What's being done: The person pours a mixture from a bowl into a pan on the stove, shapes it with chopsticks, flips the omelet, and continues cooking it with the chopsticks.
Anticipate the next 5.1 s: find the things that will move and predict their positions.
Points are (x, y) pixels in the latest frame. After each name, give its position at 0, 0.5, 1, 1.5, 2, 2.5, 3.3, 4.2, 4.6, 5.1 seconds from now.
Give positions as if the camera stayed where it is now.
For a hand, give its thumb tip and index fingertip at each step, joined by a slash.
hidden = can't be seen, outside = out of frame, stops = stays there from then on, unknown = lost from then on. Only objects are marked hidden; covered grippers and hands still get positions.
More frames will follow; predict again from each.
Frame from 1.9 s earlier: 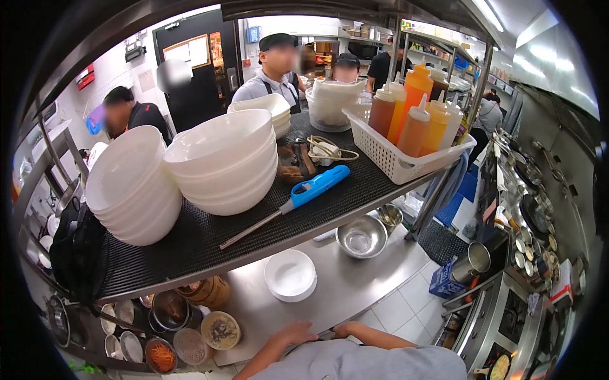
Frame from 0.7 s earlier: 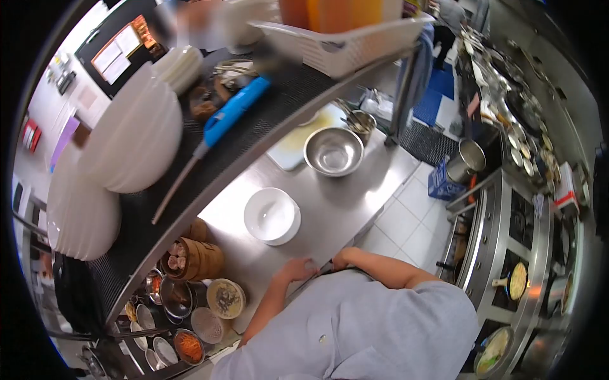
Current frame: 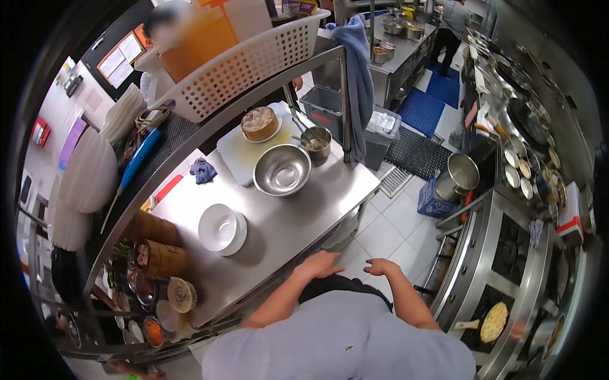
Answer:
blue towel: (358, 81) (358, 69) (337, 91) (330, 123) (339, 104) (336, 105) (334, 106) (334, 110) stops
left hand: (341, 267)/(333, 257) (373, 99)/(349, 86) (370, 100)/(367, 96) (354, 105)/(341, 104) (347, 91)/(341, 94) (348, 93)/(343, 93) stops
right hand: (364, 270)/(367, 260) (390, 198)/(390, 190) (369, 121)/(363, 111) (353, 120)/(344, 115) (354, 115)/(344, 112) (357, 120)/(346, 116) (356, 120)/(345, 116) stops

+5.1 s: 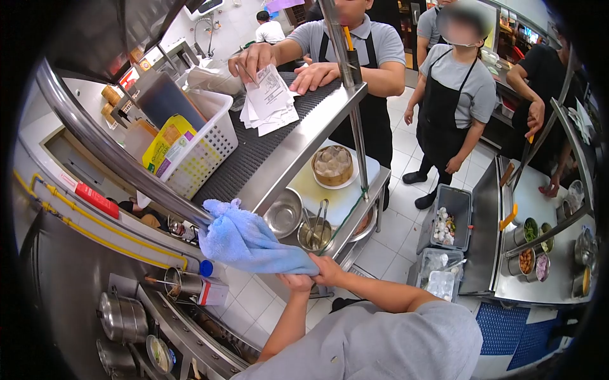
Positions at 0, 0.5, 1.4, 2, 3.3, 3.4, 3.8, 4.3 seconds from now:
small frying pan with wooden handle: outside outside outside outside outside outside outside (160, 378)
omelet: outside outside outside outside outside outside outside (159, 378)
left hand: (298, 258)/(286, 254) (298, 259)/(287, 254) (297, 260)/(289, 253) (295, 268)/(282, 261) (206, 370)/(206, 367) (192, 373)/(192, 373) (210, 379)/(214, 379) (162, 321)/(167, 326)
right hand: (309, 274)/(308, 261) (309, 274)/(309, 261) (307, 275)/(310, 262) (321, 272)/(315, 251) (188, 352)/(192, 348) (191, 360)/(196, 357) (189, 368)/(196, 365) (157, 330)/(161, 328)

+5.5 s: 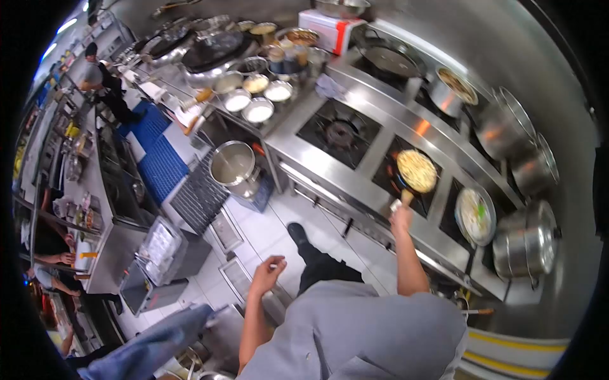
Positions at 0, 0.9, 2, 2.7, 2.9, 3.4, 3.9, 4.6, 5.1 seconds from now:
small frying pan with wooden handle: (415, 173) (275, 1) outside (265, 8) (262, 12) (258, 10) (257, 10) outside (312, 44)
omelet: (417, 170) outside outside (265, 6) (263, 9) (259, 7) (257, 8) outside (311, 41)
left hand: (283, 263)/(282, 259) (199, 235)/(200, 238) (208, 224)/(212, 227) (221, 231)/(224, 239) (213, 215)/(216, 220) (215, 216)/(218, 224) (216, 215)/(219, 223) (219, 201)/(222, 209) (232, 227)/(236, 233)
right hand: (405, 197)/(398, 207) (270, 8)/(268, 14) (273, 3)/(275, 9) (269, 7)/(270, 11) (266, 12)/(268, 16) (263, 13)/(264, 17) (266, 7)/(266, 14) outside (337, 43)/(329, 57)

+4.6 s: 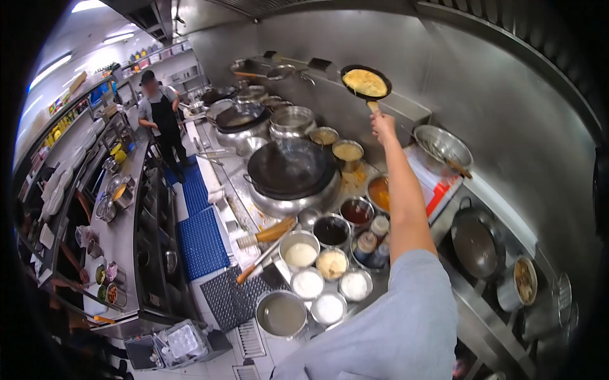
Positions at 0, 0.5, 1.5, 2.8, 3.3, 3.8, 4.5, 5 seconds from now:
small frying pan with wooden handle: (365, 84) (421, 279) (451, 378) stops
omelet: (364, 82) (421, 277) (453, 377) stops
left hand: (262, 363)/(263, 367) outside outside unknown
right hand: (375, 108)/(371, 117) (451, 337)/(434, 344) outside unknown

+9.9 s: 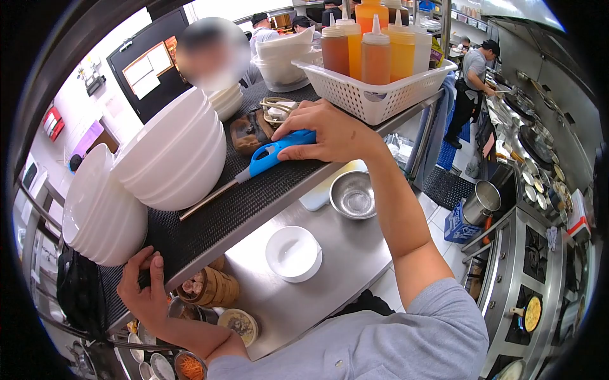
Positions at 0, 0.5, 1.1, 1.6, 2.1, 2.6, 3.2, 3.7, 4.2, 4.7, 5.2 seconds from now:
right hand: (285, 160)/(281, 139) (285, 160)/(281, 140) (285, 163)/(280, 140) (284, 159)/(280, 138) (288, 160)/(284, 139) (286, 167)/(279, 145) (287, 162)/(273, 139) (294, 158)/(274, 145) (299, 152)/(270, 141) (288, 158)/(275, 141) (288, 155)/(276, 140)

